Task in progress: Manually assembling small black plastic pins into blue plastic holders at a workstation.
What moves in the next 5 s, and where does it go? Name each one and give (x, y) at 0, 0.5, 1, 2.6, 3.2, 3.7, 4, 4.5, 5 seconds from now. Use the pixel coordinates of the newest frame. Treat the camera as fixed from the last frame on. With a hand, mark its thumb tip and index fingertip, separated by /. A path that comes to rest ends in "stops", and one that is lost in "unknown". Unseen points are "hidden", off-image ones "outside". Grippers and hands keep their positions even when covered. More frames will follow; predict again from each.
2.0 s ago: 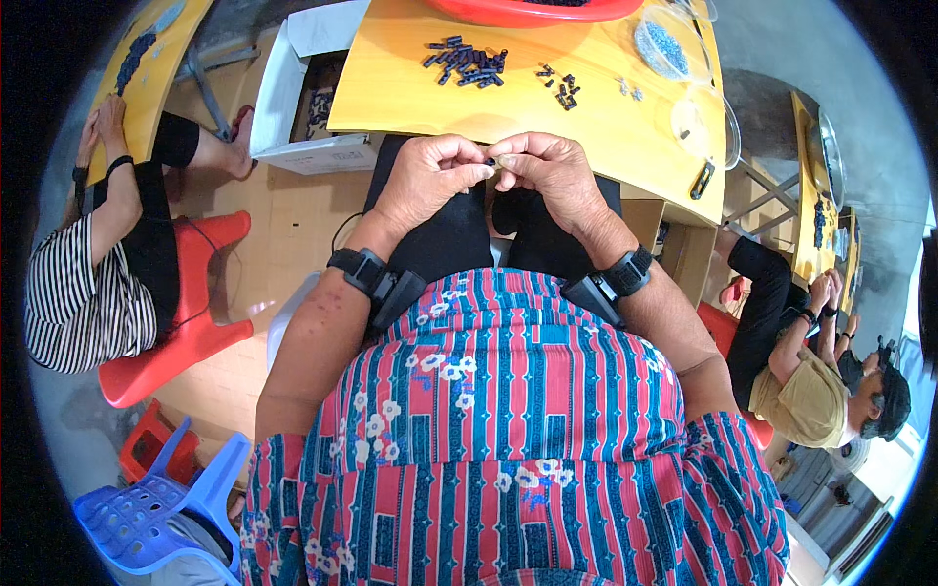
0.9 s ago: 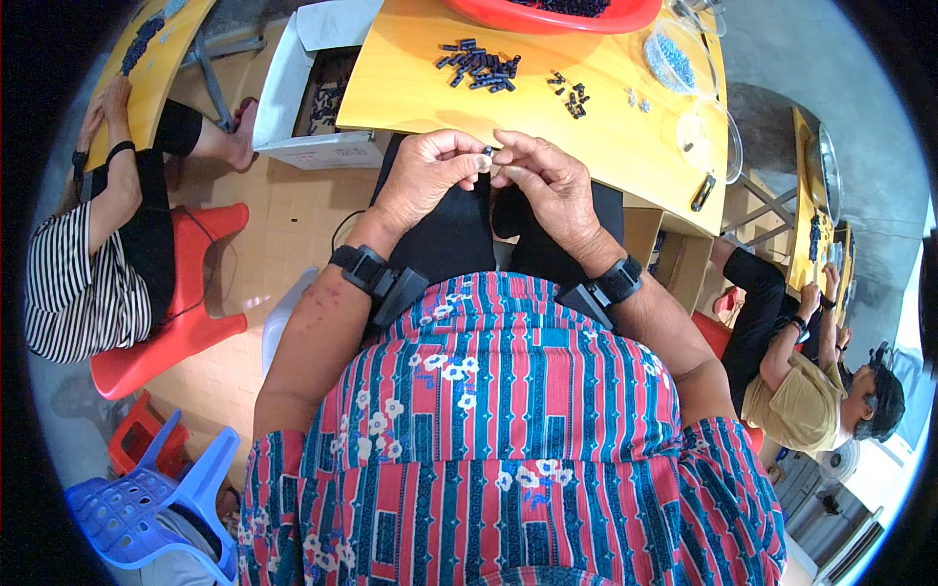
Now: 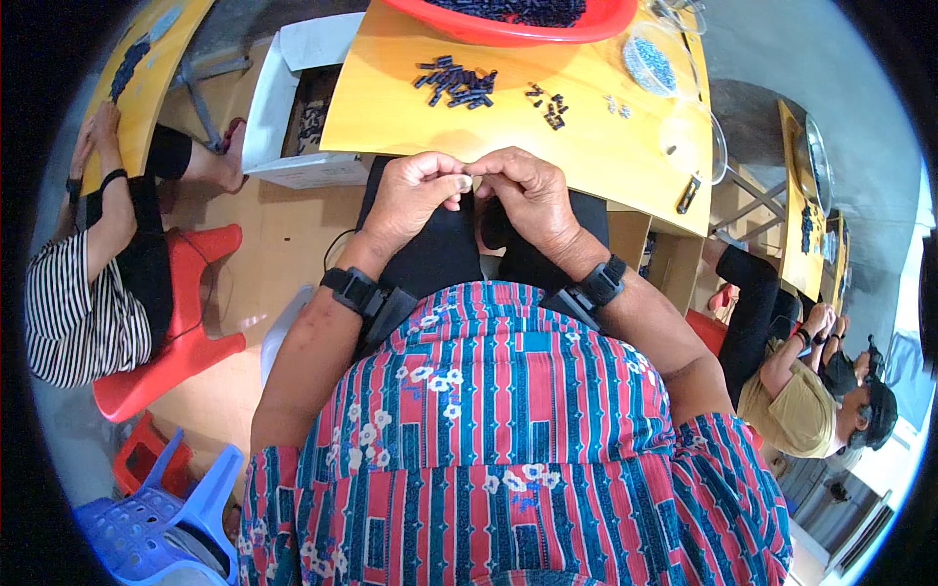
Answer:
small black plastic pin: hidden hidden hidden (531, 138) (506, 146) (483, 168) stops
right hand: (493, 178)/(471, 171) (521, 164)/(515, 157) (565, 129)/(570, 124) (538, 143)/(537, 137) (510, 151)/(502, 139) (487, 161)/(476, 156) stops

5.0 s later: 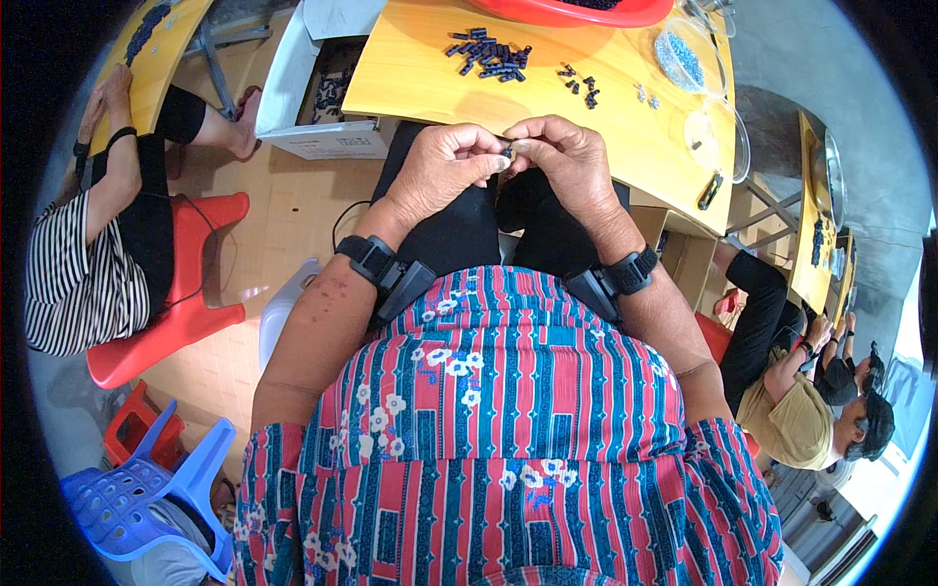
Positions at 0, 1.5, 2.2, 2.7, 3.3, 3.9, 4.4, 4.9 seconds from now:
dark blue plastic holder: (507, 152) (502, 146) hidden hidden hidden hidden (548, 159) (585, 157)
left hand: (501, 160)/(502, 158) (500, 151)/(505, 152) (533, 135)/(530, 129) (530, 151)/(527, 144) (538, 174)/(535, 166) (521, 171)/(522, 162) (507, 165)/(499, 164) (533, 155)/(532, 159)
right hand: (519, 145)/(509, 136) (520, 146)/(505, 132) (549, 128)/(547, 122) (545, 136)/(543, 137) (543, 168)/(548, 166) (529, 161)/(541, 164) (518, 163)/(506, 153) (547, 165)/(535, 139)

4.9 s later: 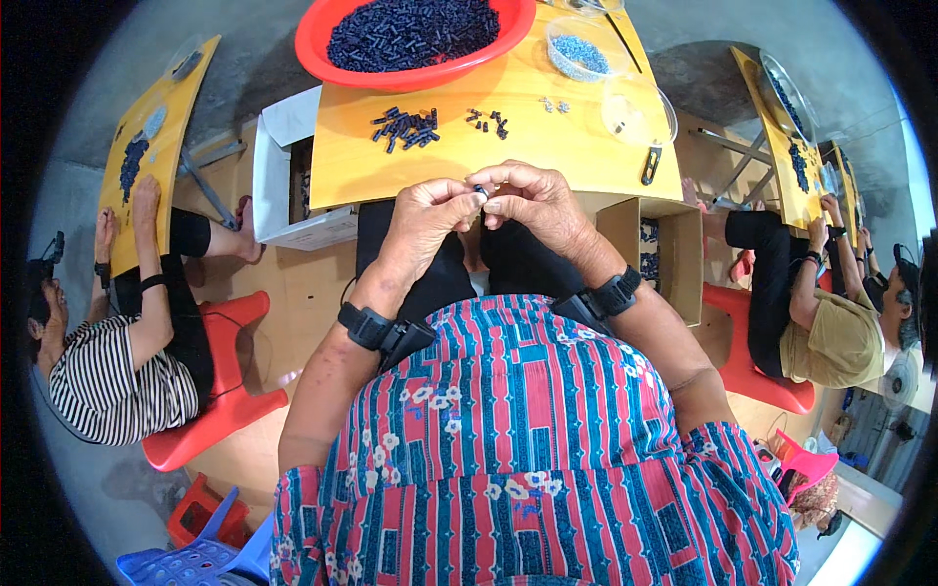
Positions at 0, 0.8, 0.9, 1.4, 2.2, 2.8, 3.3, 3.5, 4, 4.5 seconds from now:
dark blue plastic holder: (479, 190) (552, 130) (605, 110) (614, 109) (628, 108) stops
dark blue plastic holder: hidden hidden hidden hidden (461, 128) (483, 149) (477, 197) (459, 200) (458, 201) (457, 217)
left hand: (476, 197)/(480, 201) (459, 203)/(470, 201) (449, 220)/(454, 209) (438, 233)/(438, 225) (459, 243)/(457, 238) (449, 236)/(449, 231) (455, 217)/(454, 203) (451, 210)/(450, 204) (448, 208)/(453, 203) (455, 226)/(457, 216)
right hand: (489, 202)/(472, 183) (535, 150)/(538, 133) (588, 124)/(596, 107) (611, 107)/(610, 97) (479, 133)/(468, 121) (485, 156)/(477, 143) (482, 205)/(471, 190) (469, 204)/(455, 194) (469, 204)/(457, 192) (466, 217)/(457, 210)

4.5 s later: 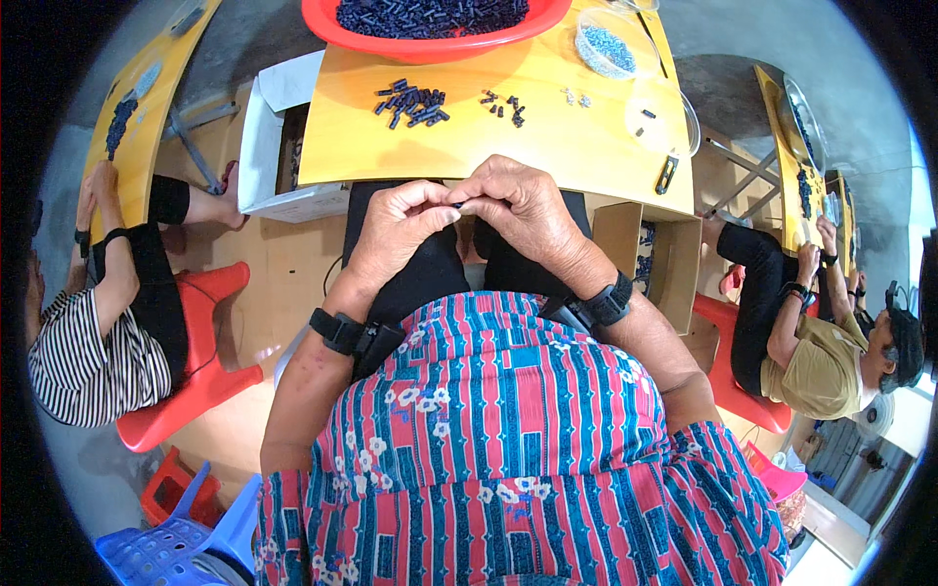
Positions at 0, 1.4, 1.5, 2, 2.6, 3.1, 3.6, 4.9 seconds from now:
small black plastic pin: hidden (488, 157) (490, 167) (469, 184) (478, 187) hidden hidden hidden
right hand: (467, 206)/(459, 198) (498, 153)/(492, 150) (493, 169)/(487, 167) (478, 185)/(467, 175) (486, 185)/(474, 171) (597, 125)/(581, 133) (585, 118)/(585, 115) (589, 130)/(585, 124)

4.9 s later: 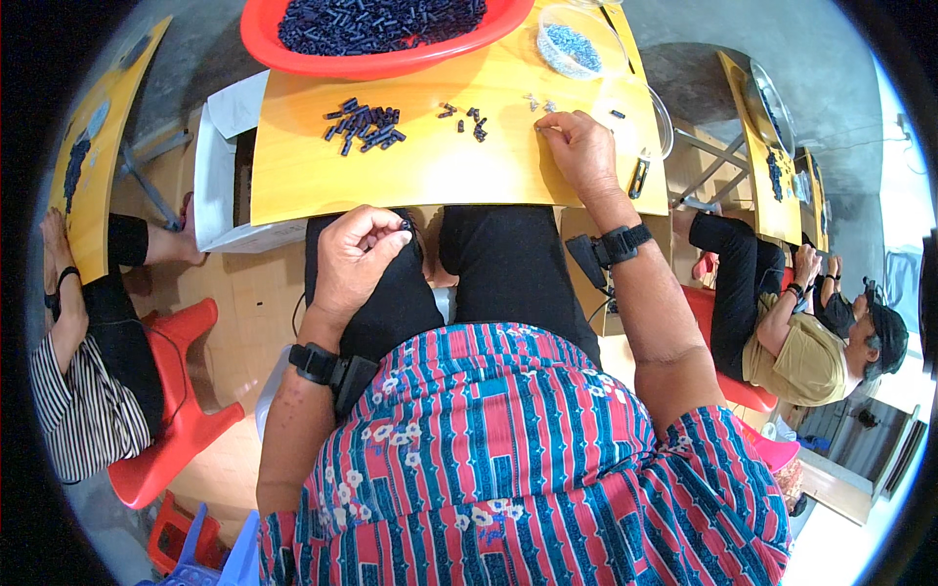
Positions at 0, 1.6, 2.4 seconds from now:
right hand: (548, 131)/(544, 125) (436, 209)/(431, 200) (435, 217)/(427, 202)

